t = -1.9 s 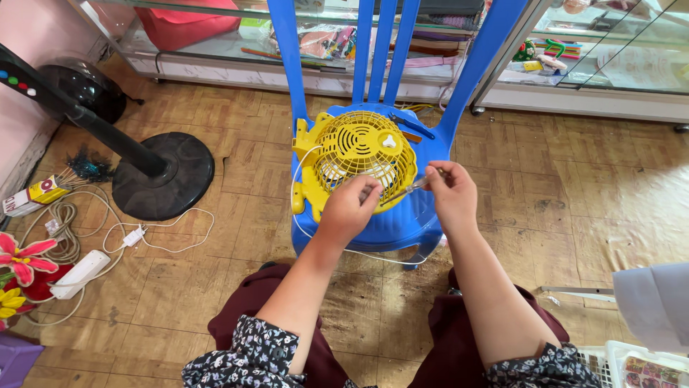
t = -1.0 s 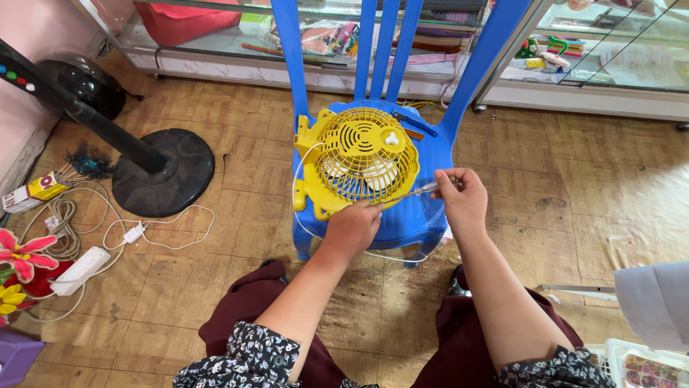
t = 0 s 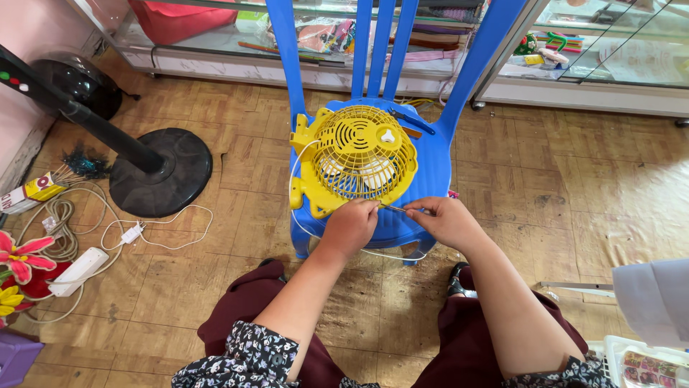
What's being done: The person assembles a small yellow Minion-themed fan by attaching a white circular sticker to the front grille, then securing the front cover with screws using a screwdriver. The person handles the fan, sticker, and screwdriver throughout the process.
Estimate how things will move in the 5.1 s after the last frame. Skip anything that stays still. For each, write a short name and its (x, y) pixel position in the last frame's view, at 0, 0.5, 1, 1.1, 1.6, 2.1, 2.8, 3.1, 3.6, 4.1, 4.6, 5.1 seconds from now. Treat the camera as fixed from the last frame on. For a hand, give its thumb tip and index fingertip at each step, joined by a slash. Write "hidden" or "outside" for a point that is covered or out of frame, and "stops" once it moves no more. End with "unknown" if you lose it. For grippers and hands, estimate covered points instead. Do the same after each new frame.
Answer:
small yellow fan: (355, 157) (355, 158) (359, 157) (359, 153) (360, 156) (356, 151) (337, 191) (360, 149) (374, 154) stops
clear-handled screwdriver: (405, 210) (405, 206) (444, 167) (445, 160) (440, 153) (458, 156) (448, 192) (461, 163) (457, 165) (449, 165) (407, 213) (498, 180)
left hand: (376, 210)/(379, 204) (377, 209)/(380, 205) (371, 203)/(384, 212) (376, 216)/(394, 217) (371, 204)/(386, 199) (351, 181)/(374, 176) (349, 176)/(370, 169) (353, 182)/(373, 178) (388, 214)/(416, 216) (364, 192)/(402, 189) (358, 188)/(411, 191) (369, 188)/(411, 190)
right hand: (410, 214)/(406, 210) (409, 212)/(409, 207) (424, 168)/(422, 168) (426, 161)/(425, 162) (418, 159)/(421, 158) (423, 174)/(442, 164) (414, 185)/(435, 189) (423, 178)/(443, 168) (428, 175)/(440, 169) (438, 169)/(447, 176) (408, 220)/(392, 209) (478, 188)/(478, 187)

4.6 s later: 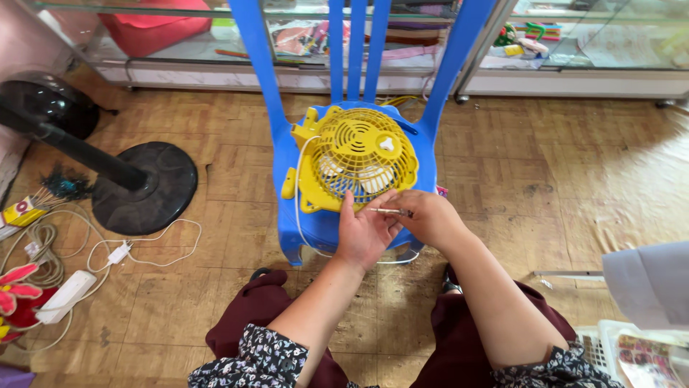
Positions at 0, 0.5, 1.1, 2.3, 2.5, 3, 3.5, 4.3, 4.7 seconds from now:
clear-handled screwdriver: (396, 211) (487, 170) hidden hidden (447, 172) (461, 175) (399, 234) (459, 183) (443, 195)
round white plastic lid: hidden hidden hidden (460, 175) (460, 168) (474, 170) (410, 213) (401, 210) (402, 229)
white sheet of paper: hidden (432, 200) (432, 200) (440, 195) (443, 201) (452, 215) (443, 209) (414, 240) (422, 263)
left hand: (346, 190)/(399, 189) (356, 189)/(399, 189) (372, 181)/(418, 187) (357, 206)/(392, 210) (365, 220)/(388, 221) (377, 225)/(395, 225) (387, 211)/(416, 212) (383, 209)/(405, 205) (380, 221)/(395, 222)
right hand: (398, 219)/(381, 209) (467, 179)/(468, 178) (427, 206)/(429, 210) (448, 189)/(455, 188) (452, 187)/(458, 184) (464, 188)/(472, 185) (409, 247)/(412, 236) (448, 194)/(444, 196) (432, 221)/(446, 217)

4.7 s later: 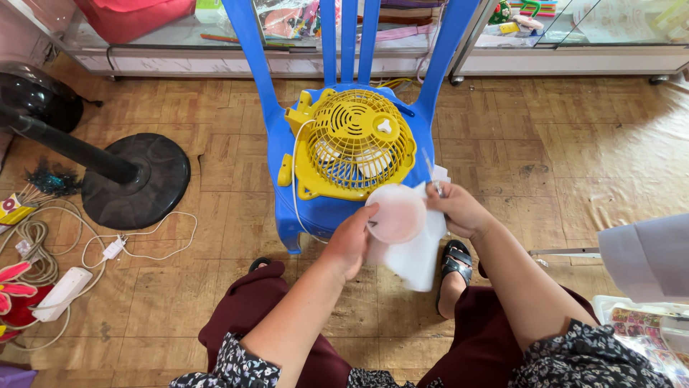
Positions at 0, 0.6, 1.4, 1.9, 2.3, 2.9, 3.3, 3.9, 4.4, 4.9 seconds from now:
clear-handled screwdriver: (434, 179) (425, 189) (368, 269) hidden hidden hidden hidden (431, 138) (423, 142) (454, 133)
round white plastic lid: (394, 213) (390, 233) (342, 291) (346, 263) (349, 260) (354, 256) (354, 256) (354, 256) (354, 256) hidden
white sheet of paper: (415, 246) (396, 222) (334, 283) (336, 254) (339, 245) (351, 258) stops
left hand: (372, 207)/(388, 207) (379, 217)/(373, 230) (299, 233)/(310, 236) (297, 214)/(315, 203) (308, 214)/(324, 202) (316, 208)/(328, 199) (323, 204)/(326, 190) (352, 187)/(328, 148) (328, 163)/(300, 144) (393, 199)/(393, 181)
right hand: (424, 204)/(438, 200) (407, 215)/(423, 206) (351, 278)/(365, 276) (353, 246)/(359, 244) (353, 233)/(358, 223) (394, 284)/(400, 278) (440, 214)/(452, 216) (411, 146)/(420, 149) (407, 159)/(415, 158) (455, 144)/(458, 129)

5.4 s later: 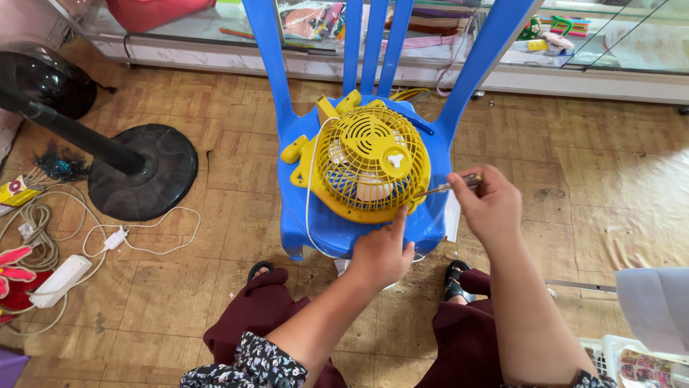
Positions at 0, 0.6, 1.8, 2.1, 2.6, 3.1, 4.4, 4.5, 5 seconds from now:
clear-handled screwdriver: (444, 188) (436, 186) (422, 182) (436, 178) (422, 182) (431, 180) (421, 183) (420, 183) (408, 184)
left hand: (411, 247)/(400, 206) (411, 248)/(400, 205) (408, 242)/(400, 205) (408, 242)/(398, 207) (410, 241)/(400, 208) (407, 240)/(397, 207) (393, 238)/(390, 212) (389, 236)/(385, 215) (407, 199)/(401, 169)
right hand: (451, 176)/(459, 179) (433, 175)/(447, 179) (420, 187)/(412, 158) (438, 171)/(434, 156) (415, 179)/(419, 165) (422, 171)/(436, 165) (425, 186)/(423, 163) (422, 186)/(422, 163) (417, 185)/(415, 167)

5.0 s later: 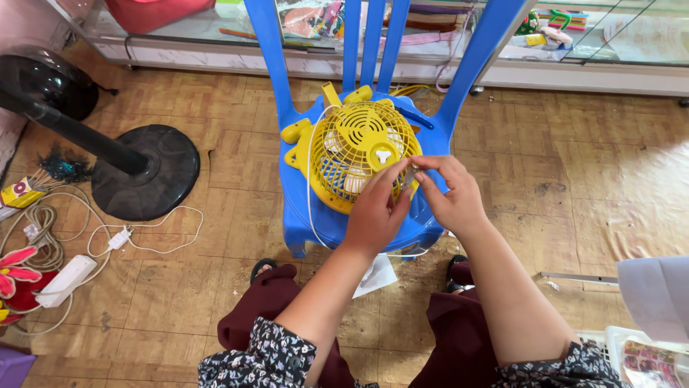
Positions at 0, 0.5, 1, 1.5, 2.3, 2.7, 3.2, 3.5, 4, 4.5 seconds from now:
left hand: (408, 191)/(402, 162) (406, 185)/(407, 165) (416, 190)/(412, 169) (413, 191)/(406, 172) (415, 191)/(409, 177) (415, 189)/(408, 177) (413, 193)/(407, 178) (415, 188)/(408, 170) (409, 194)/(404, 174) (411, 195)/(405, 176)
right hand: (418, 178)/(416, 160) (400, 188)/(413, 169) (418, 176)/(416, 166) (413, 180)/(410, 169) (414, 185)/(416, 165) (414, 181)/(414, 165) (407, 186)/(406, 168) (410, 183)/(411, 169) (407, 186)/(405, 175) (408, 184)/(402, 168)

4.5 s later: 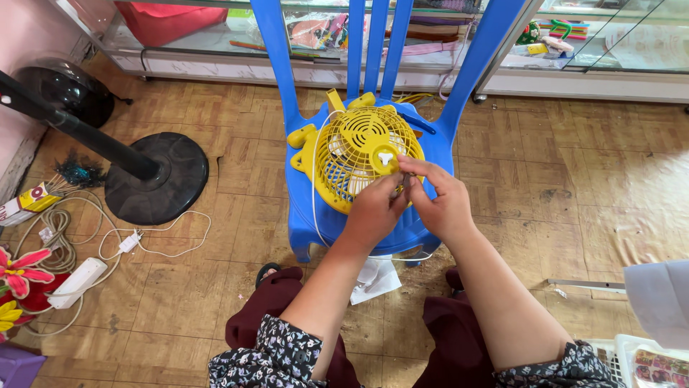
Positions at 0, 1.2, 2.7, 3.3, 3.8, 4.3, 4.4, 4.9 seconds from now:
clear-handled screwdriver: (406, 179) (406, 179) (386, 171) (384, 169) (378, 170) (372, 175) (372, 179) (362, 185)
left hand: (412, 192)/(406, 174) (407, 191)/(404, 173) (391, 183)/(382, 172) (389, 182)/(381, 172) (385, 180)/(377, 170) (379, 188)/(371, 179) (378, 192)/(370, 183) (366, 200)/(356, 188)
right hand: (409, 181)/(404, 165) (409, 178)/(409, 164) (397, 202)/(408, 198) (416, 183)/(420, 185) (437, 170)/(416, 164) (405, 208)/(408, 224) (396, 246)/(394, 252) (377, 275)/(376, 273)

